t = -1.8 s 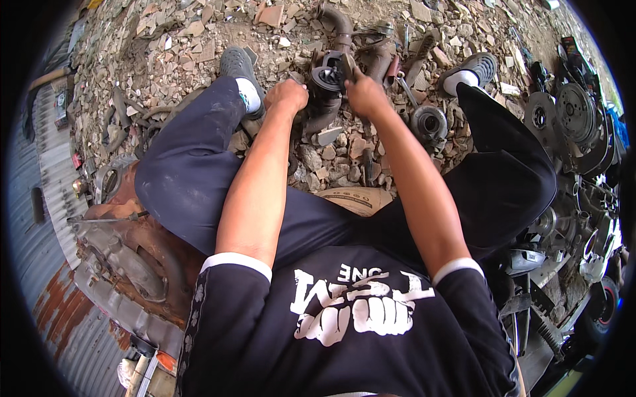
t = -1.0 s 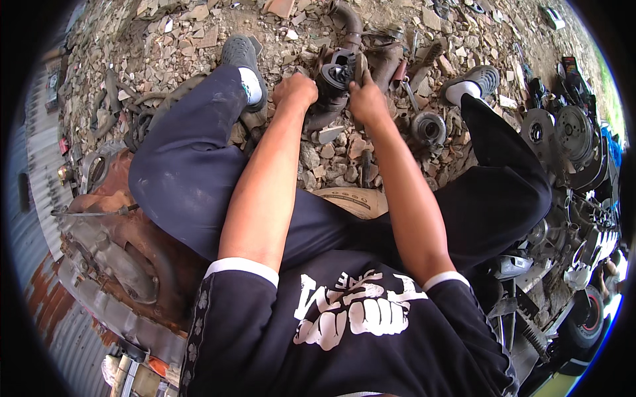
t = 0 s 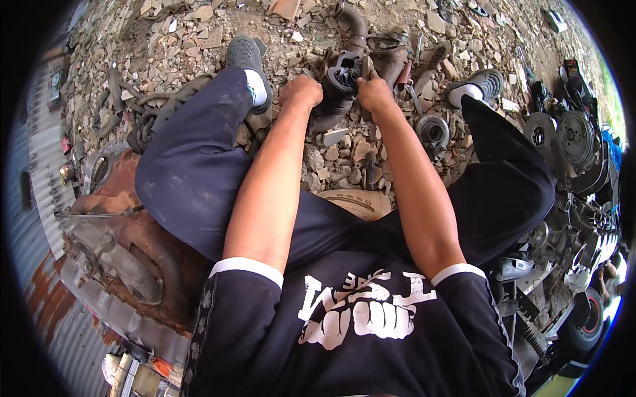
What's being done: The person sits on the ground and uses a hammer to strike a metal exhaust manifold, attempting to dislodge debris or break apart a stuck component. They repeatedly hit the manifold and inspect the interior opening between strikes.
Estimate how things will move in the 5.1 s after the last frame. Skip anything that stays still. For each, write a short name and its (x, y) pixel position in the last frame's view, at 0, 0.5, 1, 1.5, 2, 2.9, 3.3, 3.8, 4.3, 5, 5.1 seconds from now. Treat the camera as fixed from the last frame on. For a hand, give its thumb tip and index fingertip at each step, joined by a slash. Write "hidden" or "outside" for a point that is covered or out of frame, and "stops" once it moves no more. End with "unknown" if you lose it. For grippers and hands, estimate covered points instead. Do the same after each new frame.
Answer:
flat rusty steel bar: (367, 69) (390, 87) (416, 88) (408, 140) (432, 79) stops
left hand: (311, 94)/(304, 89) (307, 95)/(301, 90) (308, 91)/(303, 88) (313, 84)/(299, 83) (331, 73)/(309, 65) (320, 20)/(303, 7) (338, 33)/(315, 21) (320, 84)/(299, 65) (348, 119)/(317, 62) (306, 97)/(292, 98) (305, 95)/(294, 101)
right hand: (357, 82)/(368, 75) (383, 77)/(378, 83) (433, 89)/(414, 87) (417, 126)/(406, 125) (533, 85)/(510, 51) unknown

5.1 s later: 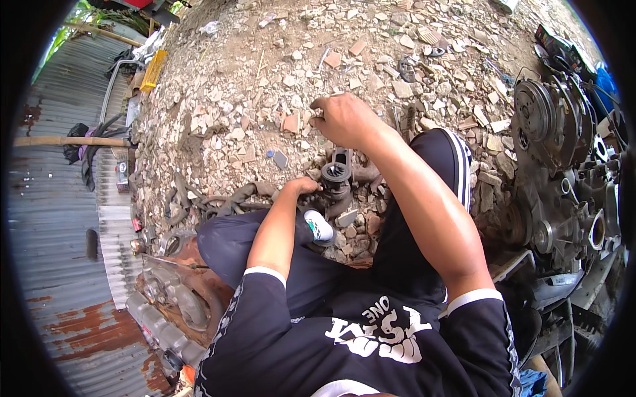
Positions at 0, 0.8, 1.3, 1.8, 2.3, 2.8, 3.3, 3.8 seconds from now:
rusty turbocharger and exhaust manifold assembly: (337, 176) (351, 176) (348, 155) (334, 158) (330, 151) (330, 153) (325, 149) (329, 146)
dark metal socket wrench: hidden hidden hidden (308, 165) (309, 151) (312, 138) (302, 137) (291, 136)
left hand: (320, 188)/(313, 195) (333, 179)/(319, 184) (330, 158)/(318, 162) (317, 167)/(306, 167) (317, 156)/(310, 153) (319, 148)/(311, 143) (315, 139)/(303, 128) (340, 153)/(327, 128)
right hand: (314, 120)/(320, 113) (340, 101)/(341, 92) (354, 101)/(356, 90) (364, 113)/(362, 98) (371, 83)/(374, 75) (367, 84)/(372, 76) (370, 88)/(372, 79) (398, 107)/(402, 101)

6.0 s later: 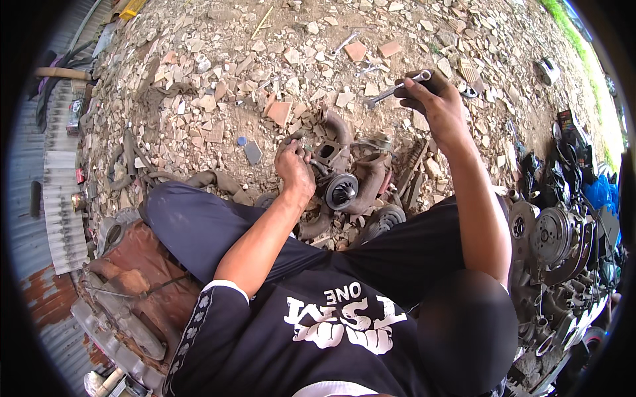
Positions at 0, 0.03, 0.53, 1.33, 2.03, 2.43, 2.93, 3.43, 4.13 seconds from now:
silver combination wrench: (399, 88) (401, 88) (385, 114) (356, 160) (342, 167) (341, 174) (344, 168) (338, 171) hidden
dark metal socket wrench: (314, 163) (315, 163) (314, 163) (317, 163) (326, 164) stops
left hand: (294, 141)/(298, 135) (293, 142)/(297, 136) (292, 144)/(296, 136) (313, 129)/(319, 135) (328, 133)/(331, 139) (330, 136)/(333, 140) (329, 132)/(333, 137) (326, 131)/(329, 139) (335, 134)/(333, 136)
right hand: (410, 79)/(407, 78) (412, 78)/(407, 77) (395, 102)/(396, 102) (361, 160)/(363, 161) (360, 176)/(349, 163) (357, 192)/(351, 169) (359, 170)/(352, 157) (357, 179)/(349, 168) (352, 196)/(350, 166)

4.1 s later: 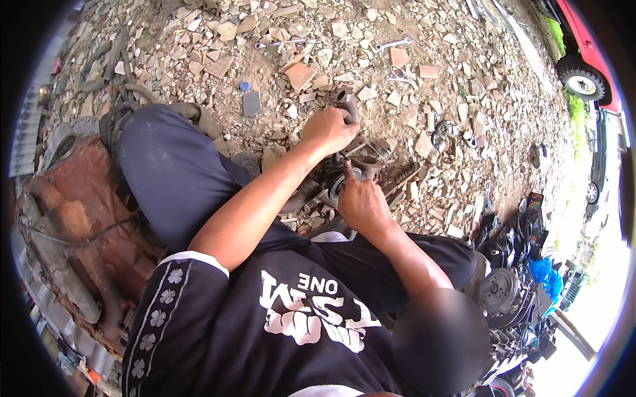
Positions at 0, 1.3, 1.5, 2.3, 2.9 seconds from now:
left hand: (355, 127)/(349, 127) (337, 148)/(330, 154) (337, 143)/(330, 151) (322, 142)/(319, 144) (324, 153)/(322, 147)
right hand: (349, 194)/(355, 163) (353, 180)/(355, 173) (357, 175)/(359, 168) (357, 173)/(353, 159) (342, 172)/(342, 165)

